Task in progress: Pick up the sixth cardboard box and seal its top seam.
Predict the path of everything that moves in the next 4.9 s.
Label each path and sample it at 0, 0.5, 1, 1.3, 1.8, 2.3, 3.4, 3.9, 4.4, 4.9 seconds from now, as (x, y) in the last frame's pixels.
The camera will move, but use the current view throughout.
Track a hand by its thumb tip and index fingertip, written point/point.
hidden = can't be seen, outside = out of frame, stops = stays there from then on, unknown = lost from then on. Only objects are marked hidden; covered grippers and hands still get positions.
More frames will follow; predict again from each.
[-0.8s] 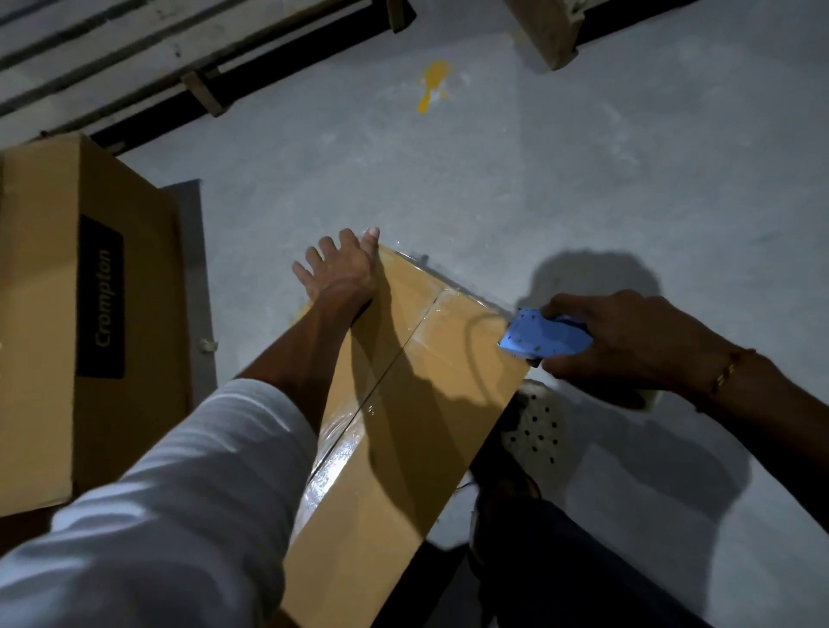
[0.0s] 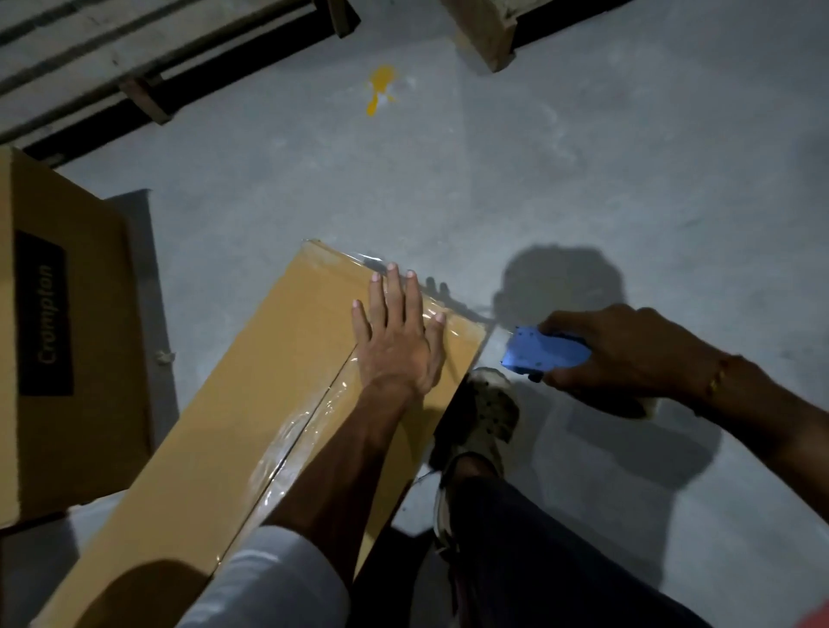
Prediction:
blue tape dispenser with clear tape roll: (567, 359) (520, 349) (536, 366) (497, 320) (493, 327) (542, 313) (478, 338) (505, 347) (506, 352) (294, 345)
long taped cardboard box: (266, 460) (266, 460) (266, 460) (266, 460) (266, 460) (270, 439) (185, 420) stops
left hand: (435, 311)/(403, 271) (483, 328)/(410, 269) (483, 343)/(472, 309) (360, 247)/(344, 259) (423, 289)/(408, 277) (489, 353)/(484, 338) (438, 288)/(455, 299) (505, 306)/(495, 293) (504, 315)/(494, 307) (259, 313)/(254, 307)
right hand: (540, 379)/(538, 336) (499, 353)/(510, 319) (526, 336)/(539, 330) (515, 284)/(512, 286) (517, 293)/(491, 293) (582, 277)/(552, 275) (500, 303)/(474, 309) (521, 311)/(502, 313) (523, 328)/(512, 325) (293, 322)/(300, 321)

